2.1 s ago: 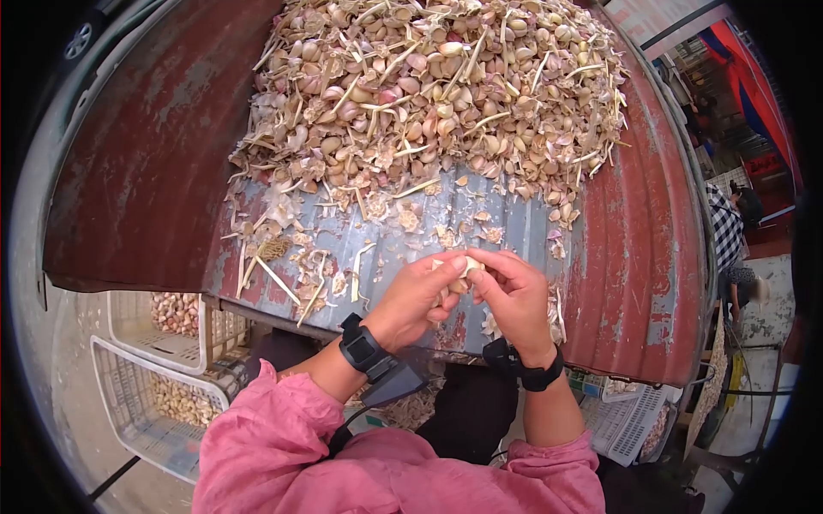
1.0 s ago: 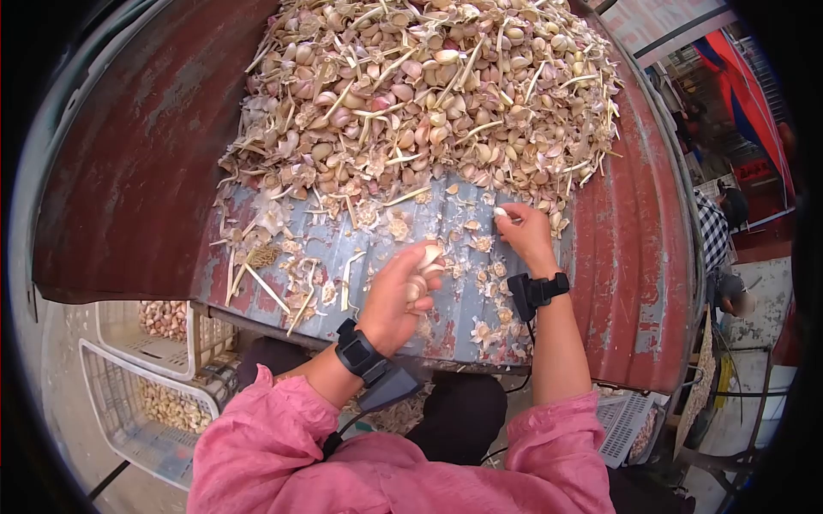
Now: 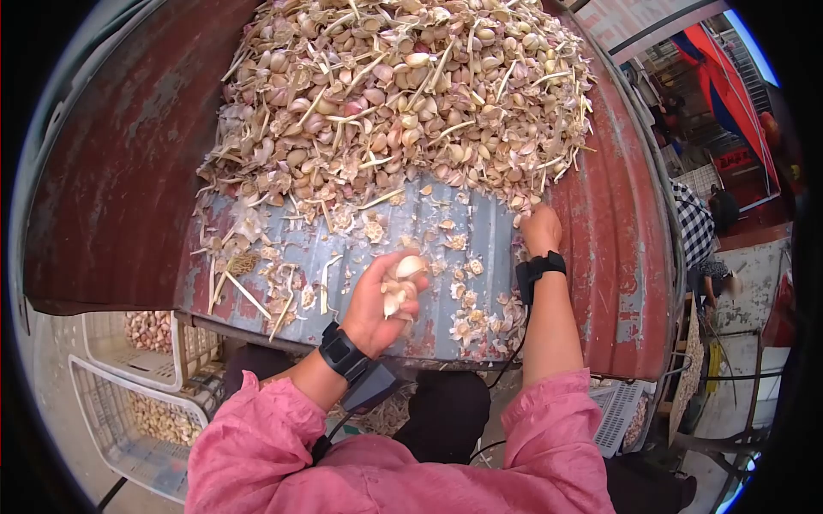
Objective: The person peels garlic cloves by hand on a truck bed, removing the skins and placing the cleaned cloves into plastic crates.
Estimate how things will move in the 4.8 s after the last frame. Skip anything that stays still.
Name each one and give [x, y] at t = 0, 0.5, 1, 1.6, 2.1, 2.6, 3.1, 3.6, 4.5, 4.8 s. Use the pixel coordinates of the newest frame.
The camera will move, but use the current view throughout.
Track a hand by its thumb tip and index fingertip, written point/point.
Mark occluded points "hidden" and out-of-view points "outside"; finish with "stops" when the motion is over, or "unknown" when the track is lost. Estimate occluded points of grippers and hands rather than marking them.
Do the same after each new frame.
handful of garlic cloves: [401, 284] [385, 326] [139, 439] hidden hidden hidden hidden hidden hidden hidden
cream peeled garlic clove: hidden [497, 261] [431, 411] outside outside [156, 470] hidden hidden hidden hidden
small garlic clove: hidden hidden hidden hidden hidden hidden hidden hidden [452, 277] [455, 313]
left hand: [393, 255]/[413, 254] [370, 295]/[391, 296] [118, 429]/[121, 422] [187, 440]/[220, 426] outside/[405, 513] [155, 474]/[158, 465] unknown
right hand: [533, 215]/[541, 205] [496, 268]/[503, 256] [438, 420]/[436, 403] outside outside/[421, 510] [428, 482]/[425, 465] unknown

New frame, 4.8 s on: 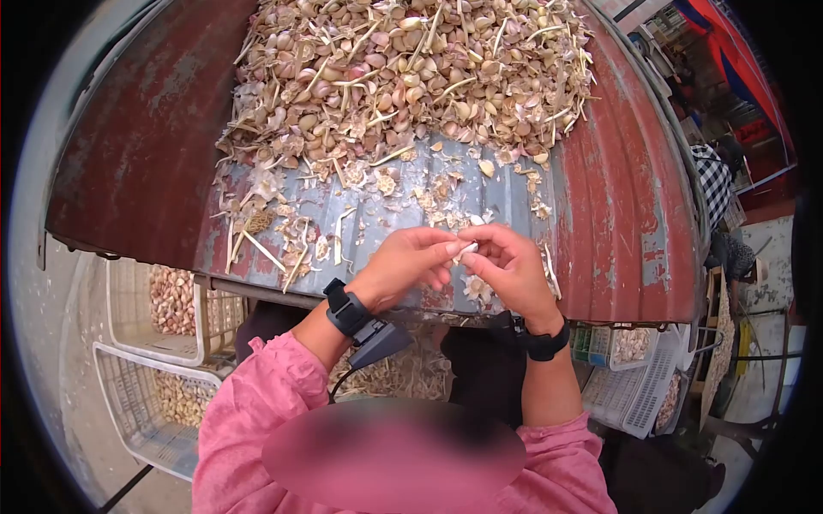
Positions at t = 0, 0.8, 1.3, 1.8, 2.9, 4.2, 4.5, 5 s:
small garlic clove: [465, 249] [464, 257] [498, 235] [509, 252] outside [455, 395] [434, 326] hidden
left hand: [454, 237]/[459, 247] [468, 259]/[464, 248] [436, 229]/[443, 234] [502, 498]/[536, 496] outside [397, 371]/[422, 360] [442, 291]/[456, 299] [445, 246]/[456, 257]
right hand: [469, 255]/[461, 236] [475, 244]/[462, 239] [514, 227]/[512, 225] [515, 247]/[510, 236] outside [458, 399]/[448, 387] [508, 252]/[507, 239] [464, 267]/[463, 250]

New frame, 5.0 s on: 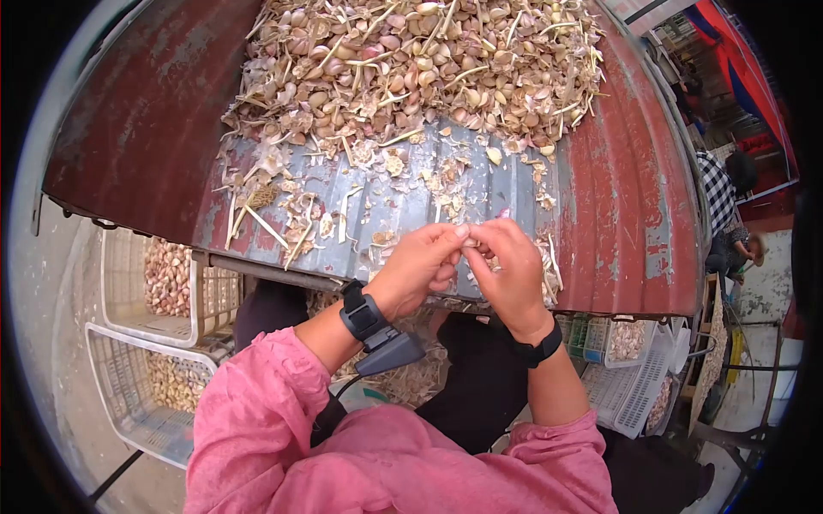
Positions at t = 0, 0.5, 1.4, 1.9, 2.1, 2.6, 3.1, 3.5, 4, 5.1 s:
slim garlic clove: [467, 239] [481, 252] [431, 224] hidden hidden hidden hidden hidden hidden hidden
yellowish garlic clove: [494, 155] [494, 155] [494, 155] [480, 157] [468, 219] [474, 251] [480, 235] [481, 240] [480, 256] hidden
left hand: [455, 226]/[465, 239] [474, 245]/[481, 244] [425, 211]/[437, 212] [428, 200]/[442, 201] [450, 204]/[456, 208] [465, 233]/[465, 247] [468, 228]/[475, 215] [467, 242]/[473, 228] [470, 246]/[479, 236] [404, 188]/[418, 202]
right hand: [473, 248]/[473, 231] [488, 254]/[486, 269] [477, 296]/[472, 298] [477, 164]/[474, 156] [479, 211]/[470, 205] [481, 246]/[475, 242] [490, 224]/[477, 221] [494, 226]/[488, 232] [488, 252]/[480, 247] [579, 141]/[575, 138]

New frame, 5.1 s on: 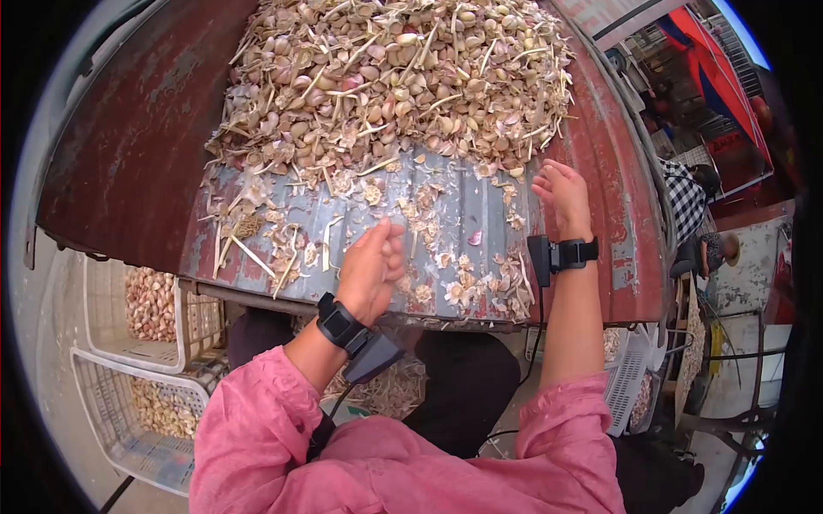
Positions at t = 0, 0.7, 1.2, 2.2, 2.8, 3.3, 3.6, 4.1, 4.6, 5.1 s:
handful of garlic cloves: hidden hidden hidden [402, 254] [402, 253] [402, 252] [415, 276] [407, 272] [408, 256] [415, 255]
tan garlic clove: hidden [460, 183] [441, 248] hidden hidden hidden hidden hidden hidden hidden
yellow-brown garlic clove: hidden hidden hidden hidden [465, 193] [497, 253] [532, 310] hidden hidden hidden
left hand: [384, 219]/[398, 232] [415, 225]/[427, 240] [428, 237]/[437, 256] [404, 224]/[412, 211] [403, 220]/[413, 216] [407, 226]/[417, 221] [430, 242]/[439, 240] [427, 237]/[433, 233] [417, 227]/[428, 227] [397, 214]/[410, 214]
right hand: [547, 165]/[544, 162] [460, 192]/[461, 192] [449, 244]/[439, 240] [498, 166]/[506, 155] [475, 189]/[471, 176] [504, 259]/[495, 244] [529, 324]/[531, 303] [524, 369]/[525, 368] [539, 349]/[529, 356] [448, 188]/[447, 183]

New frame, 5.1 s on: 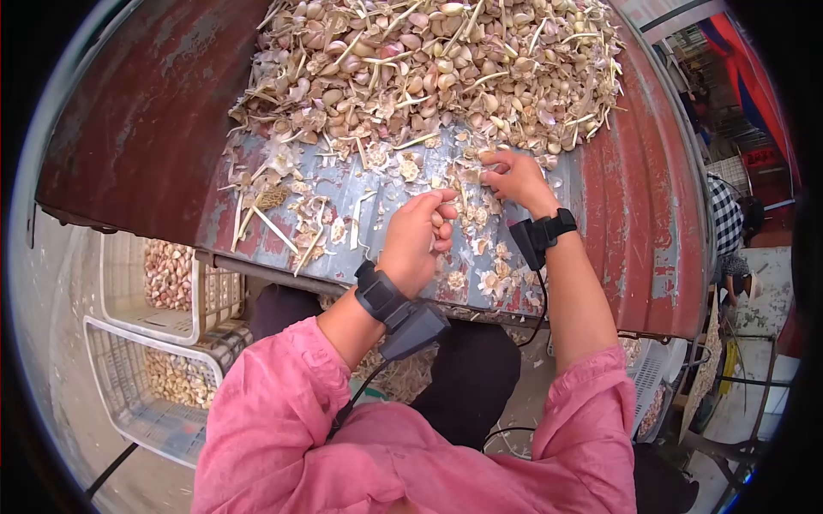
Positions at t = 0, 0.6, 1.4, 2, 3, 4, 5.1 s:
handful of garlic cloves: [453, 240] [464, 239] [478, 237] [472, 234] [475, 252] [485, 215] [467, 233]
papery garlic clove: [489, 168] [501, 230] [571, 375] hidden [509, 226] hidden hidden
left hand: [436, 193]/[450, 195] [494, 236]/[495, 222] [501, 246]/[505, 230] [493, 238]/[501, 232] [485, 214]/[507, 220] [472, 198]/[481, 193] [503, 229]/[501, 225]
right hand: [490, 170]/[489, 165] [503, 238]/[503, 216] [569, 398]/[567, 370] [610, 481]/[635, 474] [498, 240]/[509, 219] [572, 163]/[571, 150] [513, 231]/[509, 216]

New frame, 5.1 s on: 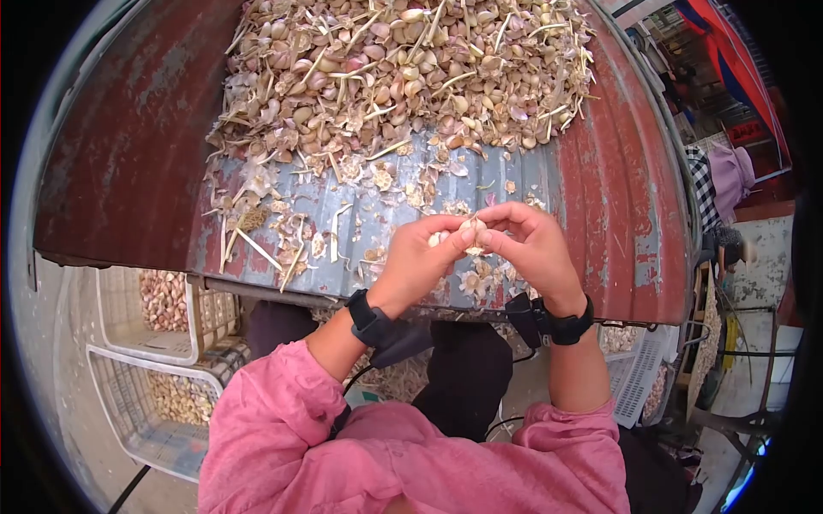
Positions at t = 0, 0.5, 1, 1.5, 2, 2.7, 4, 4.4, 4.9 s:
handful of garlic cloves: [438, 239] [438, 235] [438, 229] [448, 242] [434, 235] [435, 240] [424, 225] [435, 230] [438, 229]
garlic clove with loose skin: [471, 233] [471, 227] [484, 207] [475, 217] [512, 206] hidden hidden hidden hidden
orange-brown garlic clove: hidden hidden hidden hidden hidden hidden [448, 143] [477, 189] [451, 216]
left hand: [472, 233]/[472, 228] [468, 221]/[467, 216] [437, 204]/[438, 203] [457, 218]/[464, 220] [432, 206]/[432, 202] [432, 205]/[456, 208] [415, 202]/[425, 199] [424, 207]/[438, 201] [424, 205]/[439, 206]
right hand: [483, 234]/[478, 219] [482, 218]/[466, 215] [493, 203]/[484, 195] [474, 221]/[473, 206] [522, 198]/[506, 190] [448, 221]/[449, 200] [454, 139]/[454, 132] [490, 186]/[470, 176] [485, 120]/[482, 117]

